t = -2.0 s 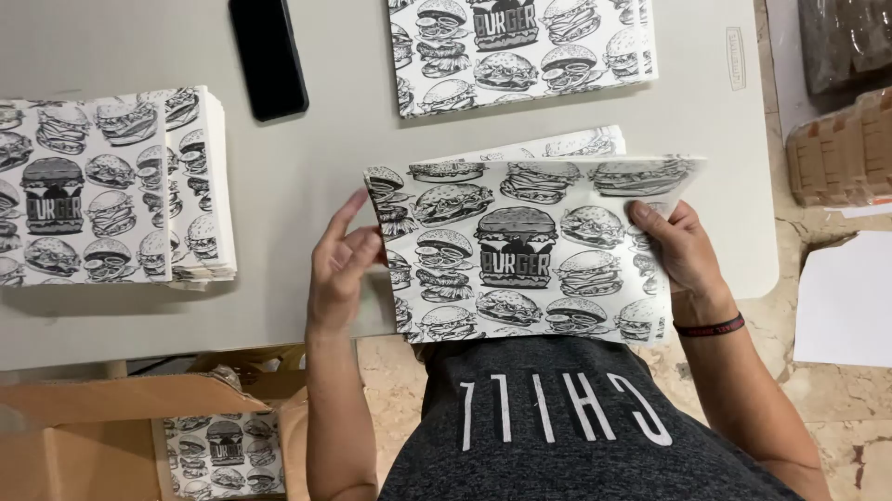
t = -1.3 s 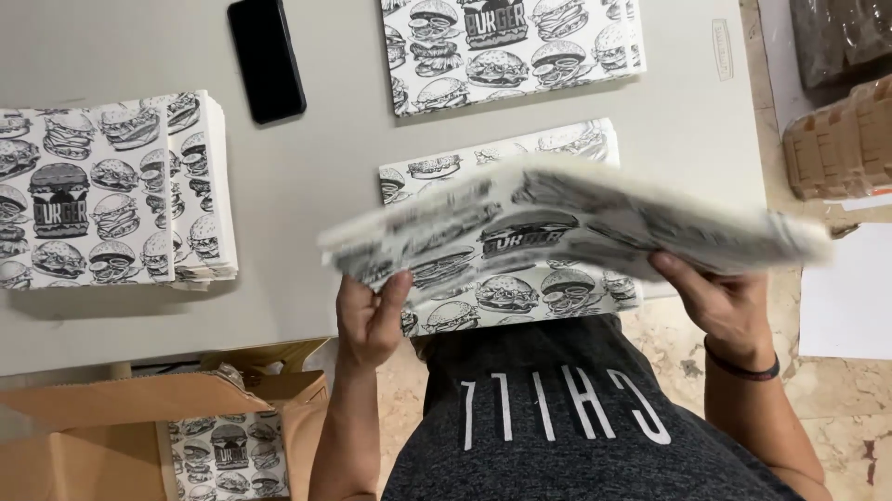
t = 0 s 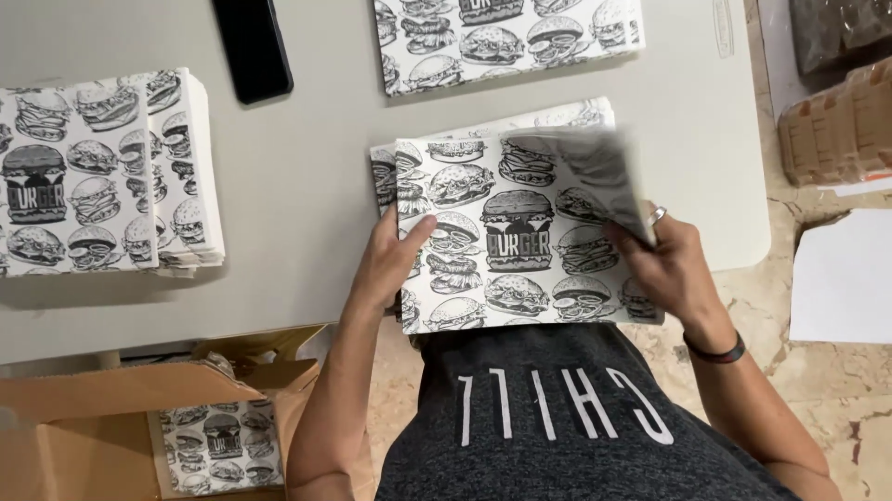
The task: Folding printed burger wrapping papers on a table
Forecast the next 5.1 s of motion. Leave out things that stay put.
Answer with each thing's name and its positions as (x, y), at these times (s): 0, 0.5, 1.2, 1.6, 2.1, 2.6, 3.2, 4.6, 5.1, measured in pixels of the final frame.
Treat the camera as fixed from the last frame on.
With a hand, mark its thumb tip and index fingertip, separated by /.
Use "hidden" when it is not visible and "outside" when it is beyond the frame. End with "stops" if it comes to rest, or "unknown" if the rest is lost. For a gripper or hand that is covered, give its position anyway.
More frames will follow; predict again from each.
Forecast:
stack of burger-print wrapping papers: (520, 234) (530, 244) (517, 257) (528, 254) (526, 257) (513, 260) (513, 268) (518, 266) (528, 212)
left hand: (442, 210)/(401, 205) (446, 241)/(449, 211) (433, 244)/(389, 219) (446, 262)/(449, 224) (446, 266)/(446, 229) (426, 236)/(380, 219) (428, 250)/(420, 231) (433, 256)/(431, 233) (424, 242)/(416, 211)
right hand: (610, 238)/(606, 232) (619, 238)/(623, 217) (632, 261)/(607, 217) (624, 229)/(624, 222) (622, 222)/(620, 221) (637, 255)/(599, 214) (624, 251)/(605, 220) (623, 234)/(621, 229) (671, 200)/(686, 169)

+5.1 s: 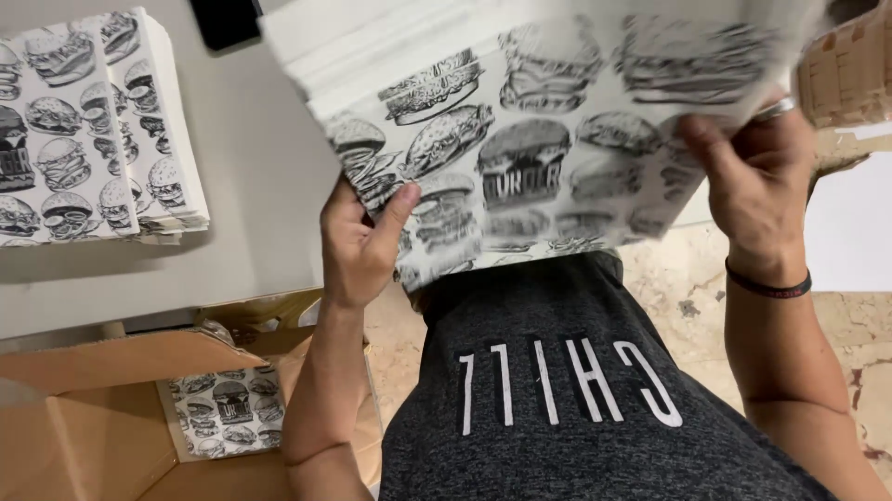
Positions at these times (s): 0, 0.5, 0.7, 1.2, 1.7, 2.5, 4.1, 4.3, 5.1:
stack of burger-print wrapping papers: (527, 150) (564, 98) (553, 126) (548, 102) (515, 174) (500, 185) (423, 232) (391, 219) (501, 165)
left hand: (412, 189)/(401, 155) (408, 177)/(392, 148) (406, 166)/(366, 124) (416, 150)/(379, 101) (415, 175)/(387, 197) (421, 180)/(419, 167) (376, 163)/(392, 211) (363, 166)/(392, 202) (398, 192)/(381, 182)
right hand: (689, 128)/(707, 90) (696, 121)/(717, 86) (679, 113)/(696, 77) (632, 103)/(659, 53) (613, 159)/(622, 169) (589, 0)/outside unknown

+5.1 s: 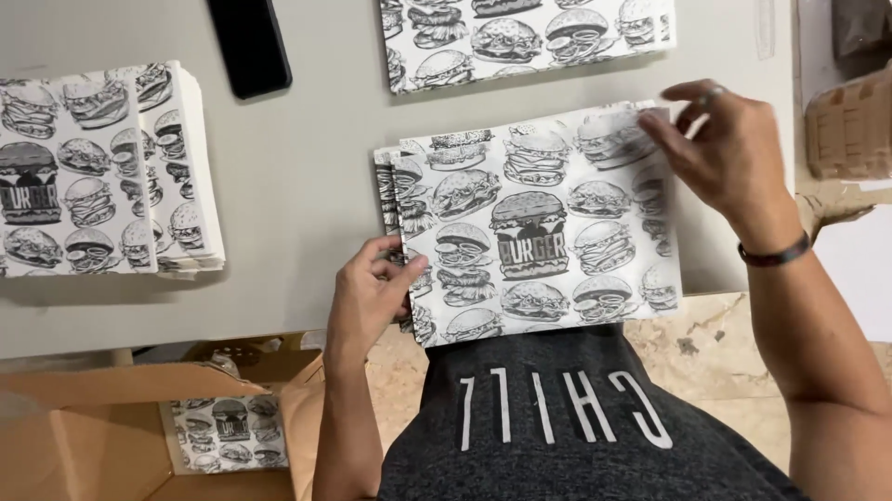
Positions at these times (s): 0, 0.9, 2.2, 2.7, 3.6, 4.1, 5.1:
left hand: (421, 260)/(402, 242) (416, 239)/(392, 241) (452, 141)/(435, 150) (428, 140)/(411, 114) (389, 147)/(374, 116) (564, 172)/(555, 126) (605, 135)/(596, 131)
right hand: (638, 131)/(662, 107) (643, 178)/(659, 145) (591, 139)/(596, 126) (601, 131)/(608, 111) (688, 102)/(689, 84) (654, 177)/(675, 129) (680, 158)/(660, 118)

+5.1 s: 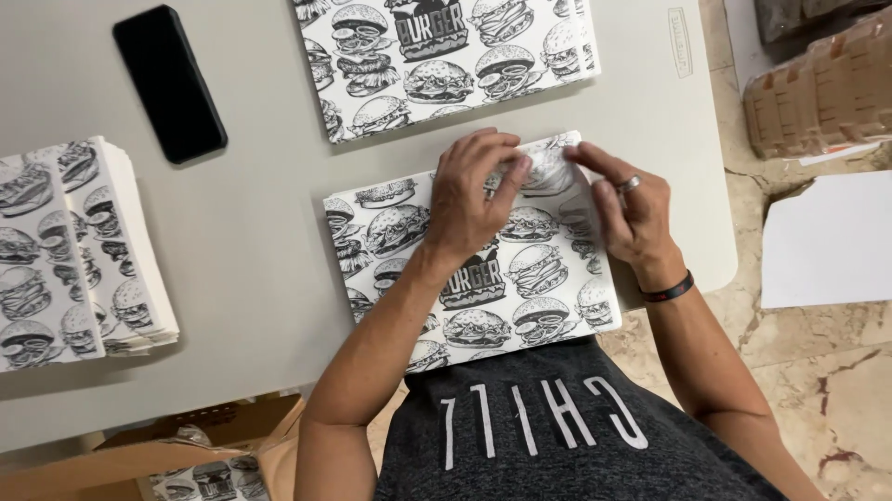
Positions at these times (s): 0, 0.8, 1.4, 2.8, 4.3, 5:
left hand: (527, 161)/(521, 155) (524, 165)/(503, 186) (524, 178)/(519, 161) (516, 173)/(525, 157) (492, 161)/(504, 195) (528, 174)/(504, 190)
right hand: (597, 179)/(574, 141) (611, 175)/(576, 132) (651, 175)/(611, 129) (593, 171)/(572, 153) (608, 162)/(596, 141) (599, 178)/(570, 139)

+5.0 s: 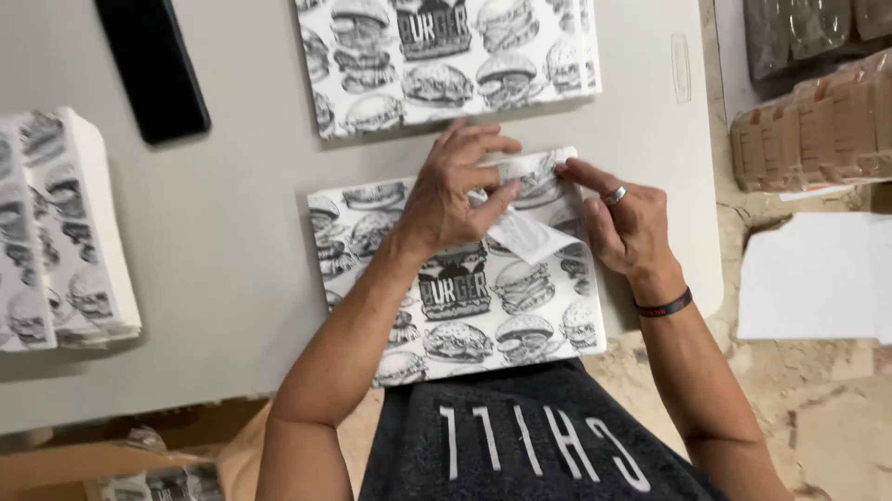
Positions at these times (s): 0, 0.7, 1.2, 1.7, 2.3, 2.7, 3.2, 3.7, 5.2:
left hand: (518, 186)/(493, 200) (517, 190)/(511, 174) (524, 218)/(518, 209) (519, 186)/(487, 200) (521, 190)/(510, 174) (511, 169)/(490, 203) (520, 181)/(498, 191) (515, 179)/(487, 210) (509, 169)/(486, 200)
right hand: (591, 194)/(564, 153) (633, 187)/(593, 145) (619, 189)/(588, 137) (596, 199)/(570, 156) (638, 192)/(600, 139) (608, 185)/(578, 138) (625, 201)/(599, 142) (612, 190)/(589, 136) (613, 171)/(585, 135)

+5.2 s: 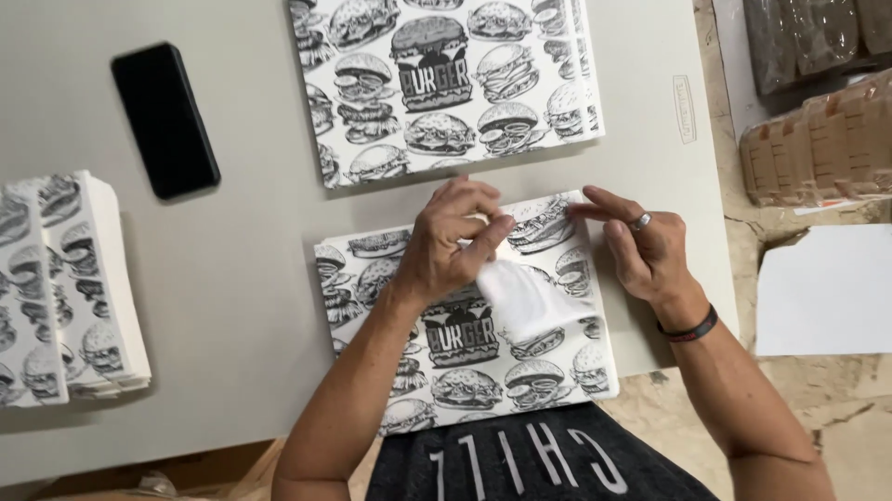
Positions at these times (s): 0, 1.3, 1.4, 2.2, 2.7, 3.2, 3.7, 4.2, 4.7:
left hand: (515, 229)/(493, 258) (521, 241)/(500, 265) (521, 240)/(500, 262) (520, 235)/(496, 253) (522, 236)/(499, 259) (524, 235)/(505, 230) (525, 237)/(494, 259) (523, 237)/(492, 256) (519, 232)/(506, 234)
right hand: (619, 229)/(590, 193) (623, 233)/(597, 195) (619, 236)/(593, 197) (628, 240)/(591, 195) (608, 238)/(580, 199) (636, 228)/(599, 190) (611, 245)/(574, 206) (613, 228)/(586, 193) (631, 230)/(594, 191)

